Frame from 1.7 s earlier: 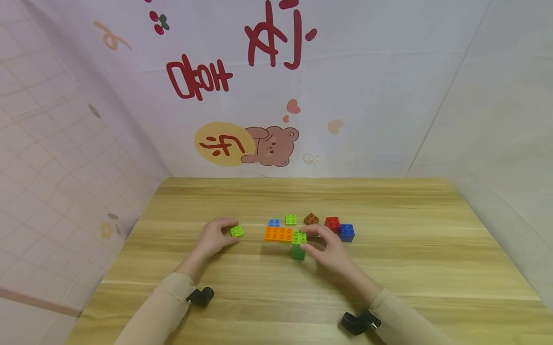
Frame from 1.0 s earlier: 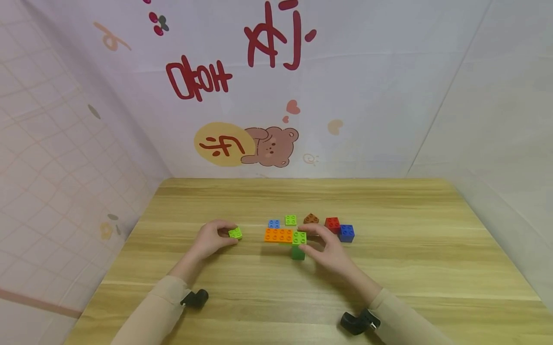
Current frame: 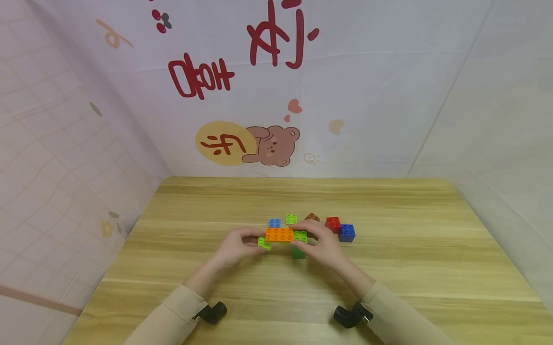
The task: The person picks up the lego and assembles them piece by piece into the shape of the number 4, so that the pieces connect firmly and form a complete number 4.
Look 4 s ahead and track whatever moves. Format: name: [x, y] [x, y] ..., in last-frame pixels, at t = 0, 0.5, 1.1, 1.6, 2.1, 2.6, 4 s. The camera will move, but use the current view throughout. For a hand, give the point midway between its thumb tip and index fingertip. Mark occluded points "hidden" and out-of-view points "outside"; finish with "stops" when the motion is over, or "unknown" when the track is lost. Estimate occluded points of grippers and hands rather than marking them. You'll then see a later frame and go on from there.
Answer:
lime green square lego plate: [264, 244] [272, 246] [278, 243] hidden hidden hidden hidden
left hand: [265, 245] [272, 243] [274, 238] [276, 235] [277, 236] stops

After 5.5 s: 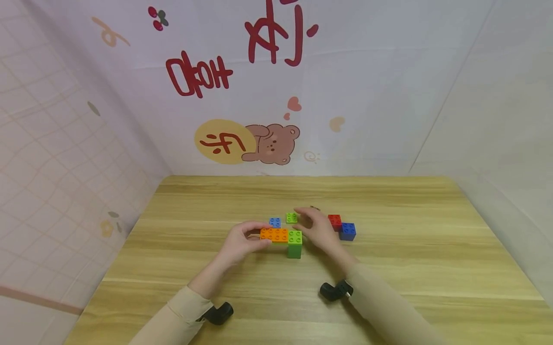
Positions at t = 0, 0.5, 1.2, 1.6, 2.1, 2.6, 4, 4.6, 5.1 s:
lime green square lego plate: [291, 218] [291, 218] [291, 220] [296, 219] [303, 218] [299, 229] stops
right hand: [294, 219] [292, 219] [293, 222] [299, 221] [305, 221] [302, 232] stops

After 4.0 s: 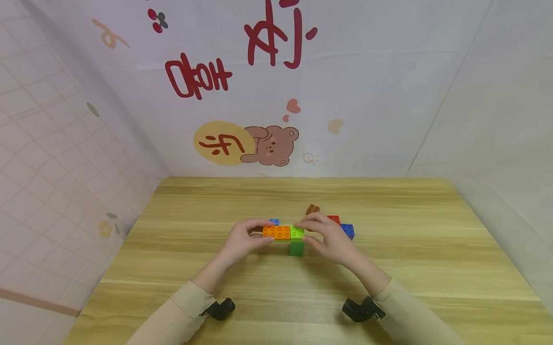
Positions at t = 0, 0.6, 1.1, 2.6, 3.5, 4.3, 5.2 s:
right hand: [299, 235] [300, 236] [300, 236] [299, 236] [327, 229] [349, 227] [349, 230]

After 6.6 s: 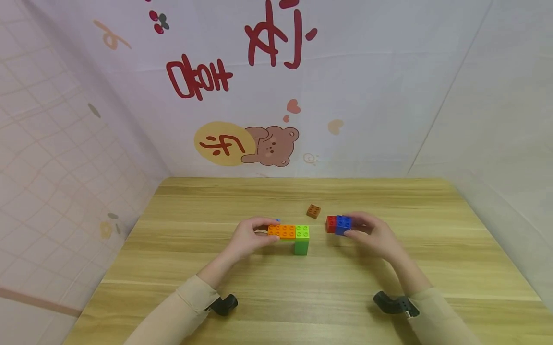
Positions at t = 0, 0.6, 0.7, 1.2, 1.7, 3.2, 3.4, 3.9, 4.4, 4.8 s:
dark blue lego brick: [344, 224] [327, 224] [323, 224] [305, 225] stops
right hand: [346, 226] [329, 225] [326, 225] [308, 227] [306, 228] [304, 228] [304, 228] [304, 228] [304, 228] [310, 227]

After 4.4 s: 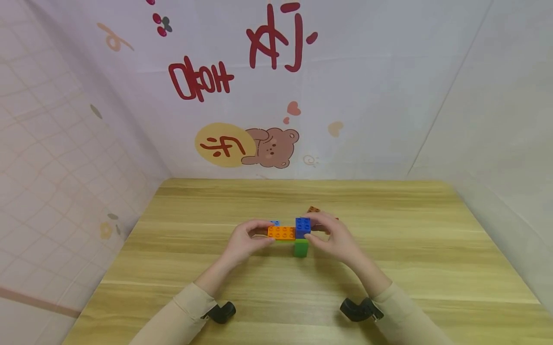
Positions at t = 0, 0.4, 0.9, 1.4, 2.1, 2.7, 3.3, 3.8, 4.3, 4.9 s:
red lego brick: [331, 228] [331, 228] [331, 228] [331, 228] [332, 228] [337, 221] [328, 202] [288, 215] [273, 218] [273, 224]
right hand: [304, 229] [310, 228] [335, 224] [339, 223] [336, 225] [342, 222] [334, 205] [293, 213] [276, 221] [274, 226]

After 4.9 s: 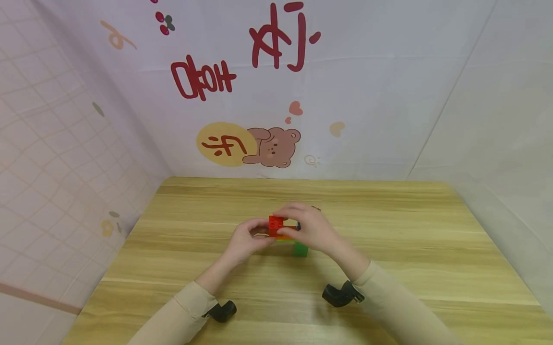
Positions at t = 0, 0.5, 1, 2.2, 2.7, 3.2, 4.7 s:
right hand: [276, 226] [275, 228] [277, 227] [280, 228] [283, 223] [314, 209] [319, 212]

